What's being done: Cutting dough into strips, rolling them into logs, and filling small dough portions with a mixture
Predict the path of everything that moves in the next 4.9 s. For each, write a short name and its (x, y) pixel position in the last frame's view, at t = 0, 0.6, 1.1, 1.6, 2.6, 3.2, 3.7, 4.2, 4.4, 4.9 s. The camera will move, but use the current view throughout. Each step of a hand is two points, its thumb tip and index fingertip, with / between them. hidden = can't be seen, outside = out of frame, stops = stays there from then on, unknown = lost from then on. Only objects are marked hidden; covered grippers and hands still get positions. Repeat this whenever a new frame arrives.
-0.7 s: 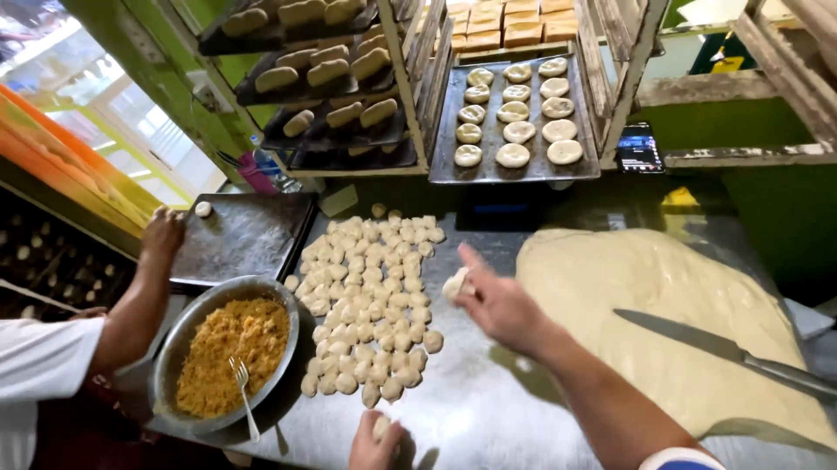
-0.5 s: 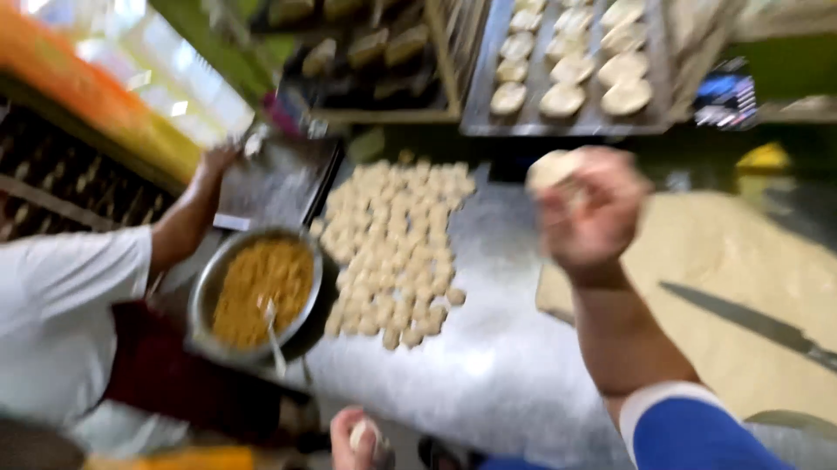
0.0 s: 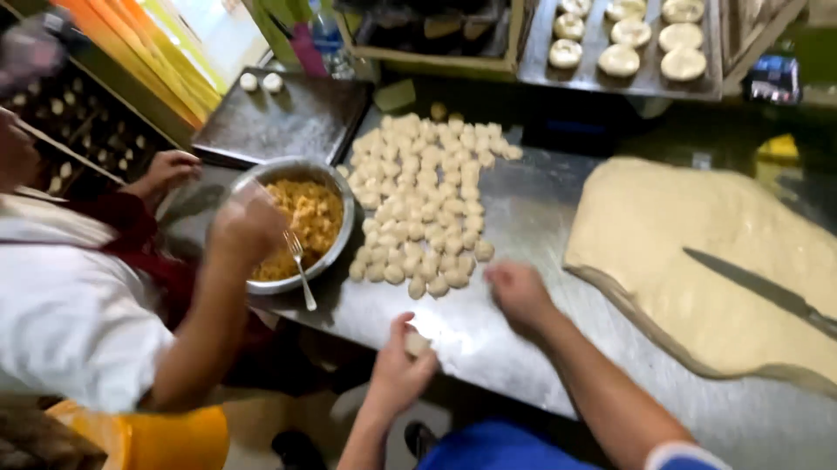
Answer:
dough lump: (416, 343) hidden hidden (471, 339) (435, 319) (463, 304) (443, 318) (423, 333) (417, 356) (428, 323)
left hand: (433, 361)/(416, 324) (532, 338)/(532, 346) (526, 309)/(482, 306) (479, 350)/(469, 307) (468, 308)/(438, 314) (471, 317)/(469, 296) (489, 288)/(486, 287) (452, 332)/(424, 328) (436, 355)/(414, 331) (443, 351)/(442, 349)
right hand: (490, 282)/(496, 295) (524, 324)/(528, 317) (567, 227)/(607, 197) (474, 341)/(469, 333) (572, 169)/(592, 162) (469, 303)/(460, 294) (486, 310)/(504, 327) (543, 172)/(558, 163) (486, 239)/(487, 236) (439, 346)/(434, 334)

